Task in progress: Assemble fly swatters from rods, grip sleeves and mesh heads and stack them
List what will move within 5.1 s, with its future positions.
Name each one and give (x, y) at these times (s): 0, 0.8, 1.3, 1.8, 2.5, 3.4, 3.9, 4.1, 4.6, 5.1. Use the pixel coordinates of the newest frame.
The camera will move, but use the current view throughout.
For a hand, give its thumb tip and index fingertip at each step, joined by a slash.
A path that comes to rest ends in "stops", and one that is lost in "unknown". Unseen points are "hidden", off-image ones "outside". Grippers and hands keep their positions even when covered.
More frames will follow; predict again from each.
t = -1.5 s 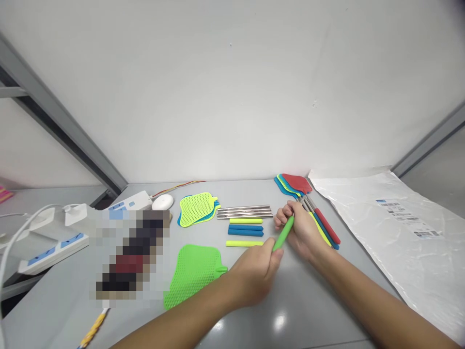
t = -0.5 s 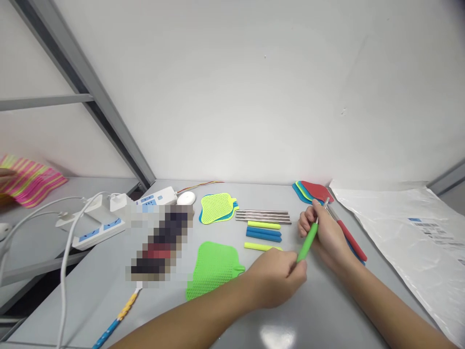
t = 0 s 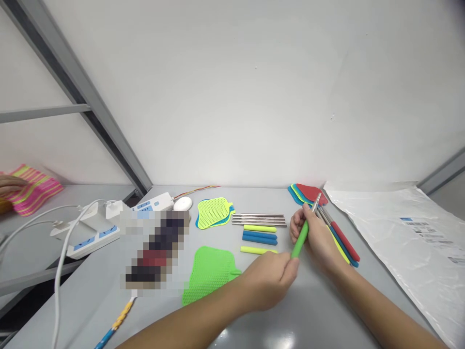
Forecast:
green grip sleeve: (300, 240) (306, 258) (302, 254) (305, 250) (308, 250) (318, 247) (304, 246) (304, 245) (303, 246) (308, 232)
telescopic metal rod: (315, 207) (314, 215) (310, 214) (317, 208) (324, 209) (347, 209) (325, 212) (327, 211) (323, 212) (284, 235)
green mesh swatter head: (211, 272) (211, 272) (211, 272) (211, 272) (211, 272) (213, 285) (216, 306) (222, 307) (245, 268) (236, 286)
left hand: (297, 259)/(289, 281) (309, 284)/(293, 305) (306, 275)/(293, 310) (306, 267)/(300, 297) (306, 277)/(302, 304) (238, 290)/(244, 275) (248, 306)/(246, 285) (251, 293)/(247, 278) (268, 233)/(263, 236) (266, 259)/(260, 256)
right hand: (305, 205)/(297, 224) (308, 206)/(303, 230) (302, 205)/(306, 228) (305, 203)/(311, 223) (312, 204)/(315, 223) (342, 208)/(330, 229) (320, 213)/(309, 232) (320, 212)/(310, 231) (313, 216)/(306, 235) (283, 231)/(280, 235)

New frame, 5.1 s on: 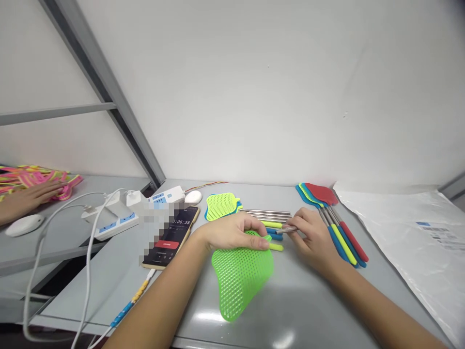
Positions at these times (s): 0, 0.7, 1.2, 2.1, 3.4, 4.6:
green grip sleeve: (313, 228) (320, 211) (324, 215) (320, 228) (331, 226) (291, 239)
telescopic metal rod: (290, 230) (285, 234) (282, 239) (278, 251) (286, 222) (269, 218)
green mesh swatter head: (242, 272) (240, 282) (238, 282) (231, 286) (249, 207) (233, 186)
left hand: (271, 249)/(265, 247) (272, 256)/(264, 258) (271, 256)/(261, 261) (268, 266)/(268, 266) (255, 202)/(255, 204) (252, 192)/(256, 190)
right hand: (289, 226)/(285, 230) (287, 225)/(295, 233) (286, 227)/(296, 234) (279, 235)/(291, 246) (293, 227)/(292, 226) (281, 235)/(276, 234)

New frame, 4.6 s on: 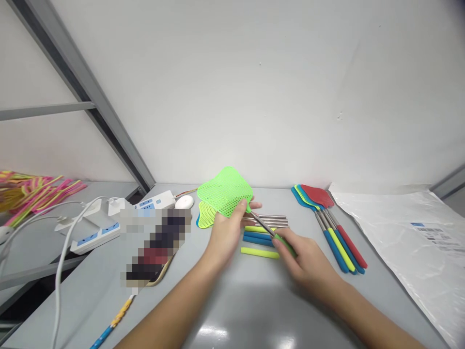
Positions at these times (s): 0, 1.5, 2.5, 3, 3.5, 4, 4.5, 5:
green grip sleeve: (287, 247) (315, 314) (312, 303) (313, 296) (319, 302) (319, 304) (325, 308) (332, 306)
telescopic metal rod: (264, 225) (285, 260) (282, 252) (278, 244) (275, 231) (261, 223) (253, 215) (252, 211)
green mesh swatter head: (226, 191) (255, 203) (251, 199) (241, 194) (243, 184) (225, 171) (211, 165) (205, 158)
left hand: (245, 199)/(249, 195) (268, 216)/(286, 232) (269, 215)/(283, 225) (270, 217)/(279, 236) (272, 221)/(286, 224) (254, 206)/(257, 209) (257, 209)/(268, 215) (264, 215)/(277, 232)
right hand: (277, 243)/(272, 242) (275, 239)/(267, 259) (277, 231)/(278, 265) (272, 236)/(275, 255) (277, 237)/(276, 254) (271, 238)/(274, 258) (272, 244)/(279, 262) (275, 241)/(283, 261)

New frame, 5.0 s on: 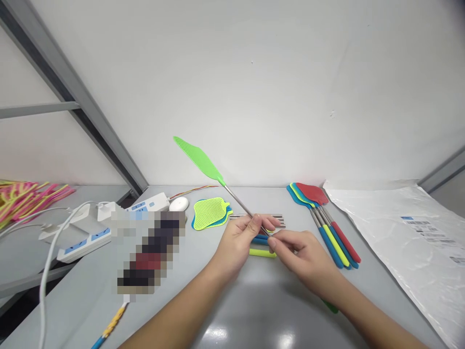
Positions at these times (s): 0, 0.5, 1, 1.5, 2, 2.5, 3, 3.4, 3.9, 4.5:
green grip sleeve: (328, 303) (329, 304) (339, 301) (333, 302) (341, 307) (334, 300) (332, 296) (335, 295) (339, 294) (338, 292)
telescopic metal rod: (248, 212) (245, 212) (247, 208) (233, 200) (230, 200) (229, 192) (228, 192) (228, 194) (230, 198) (230, 199)
green mesh swatter head: (198, 159) (188, 154) (192, 153) (173, 133) (167, 135) (165, 118) (167, 127) (162, 122) (167, 137) (169, 141)
left hand: (260, 216)/(272, 232) (244, 204)/(256, 220) (264, 219)/(276, 227) (243, 204)/(254, 212) (232, 197)/(245, 203) (259, 215)/(270, 226) (258, 215)/(268, 226) (256, 213)/(266, 221) (254, 213)/(265, 222) (263, 218)/(276, 229)
right hand: (271, 242)/(280, 261) (268, 241)/(282, 260) (277, 242)/(291, 261) (271, 239)/(284, 261) (273, 242)/(287, 263) (272, 239)/(286, 258) (272, 238)/(288, 257) (273, 240)/(289, 256) (277, 238)/(291, 260) (279, 240)/(284, 259)

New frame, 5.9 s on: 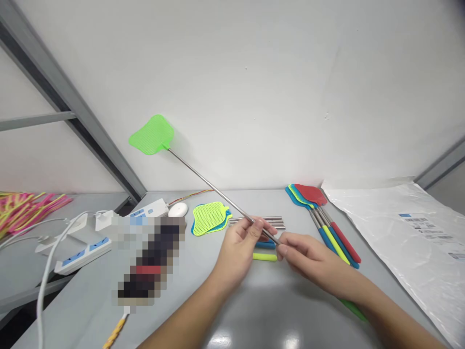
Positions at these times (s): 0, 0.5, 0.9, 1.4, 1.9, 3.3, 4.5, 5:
green grip sleeve: (350, 306) (358, 300) (378, 298) hidden hidden (363, 249) (334, 203) (319, 216)
telescopic metal rod: (225, 198) (216, 194) (215, 198) (221, 202) (205, 203) (220, 215) (212, 202) (186, 200)
green mesh swatter head: (153, 136) (115, 127) (99, 130) (109, 140) (77, 139) (66, 177) outside outside
left hand: (263, 220)/(270, 227) (250, 212)/(259, 219) (257, 215)/(266, 223) (261, 216)/(274, 231) (278, 231)/(288, 238) (215, 205)/(228, 209) (204, 196)/(222, 201) (212, 196)/(219, 203)
right hand: (280, 246)/(290, 264) (282, 246)/(300, 263) (296, 248)/(313, 268) (309, 258)/(323, 276) (299, 254)/(306, 265) (361, 252)/(352, 238) (329, 204)/(329, 203) (310, 213)/(312, 213)

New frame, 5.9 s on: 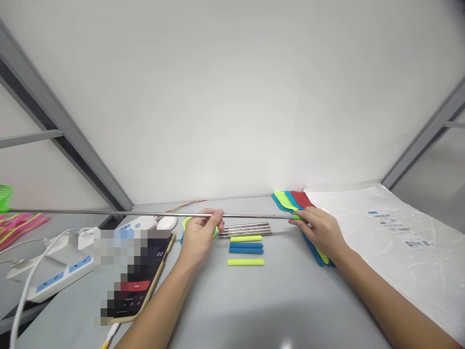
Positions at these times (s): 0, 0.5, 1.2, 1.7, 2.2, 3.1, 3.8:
green grip sleeve: (297, 218) (285, 227) (300, 220) (294, 224) (305, 219) (313, 216) (303, 226)
telescopic metal rod: (156, 213) (151, 226) (181, 218) (181, 222) (200, 214) (212, 211) (224, 224)
green mesh swatter head: (4, 198) outside (32, 218) (33, 219) (60, 207) (72, 207) (100, 225)
left hand: (220, 211)/(222, 224) (247, 223)/(249, 229) (221, 211)/(212, 236) (229, 215)/(222, 239) (212, 206)/(207, 230) (184, 199)/(182, 221) (223, 213)/(220, 234)
right hand: (294, 220)/(294, 219) (282, 229)/(284, 227) (294, 221)/(296, 220) (289, 226)/(290, 225) (297, 221)/(298, 219) (304, 218)/(306, 216) (292, 227)/(294, 225)

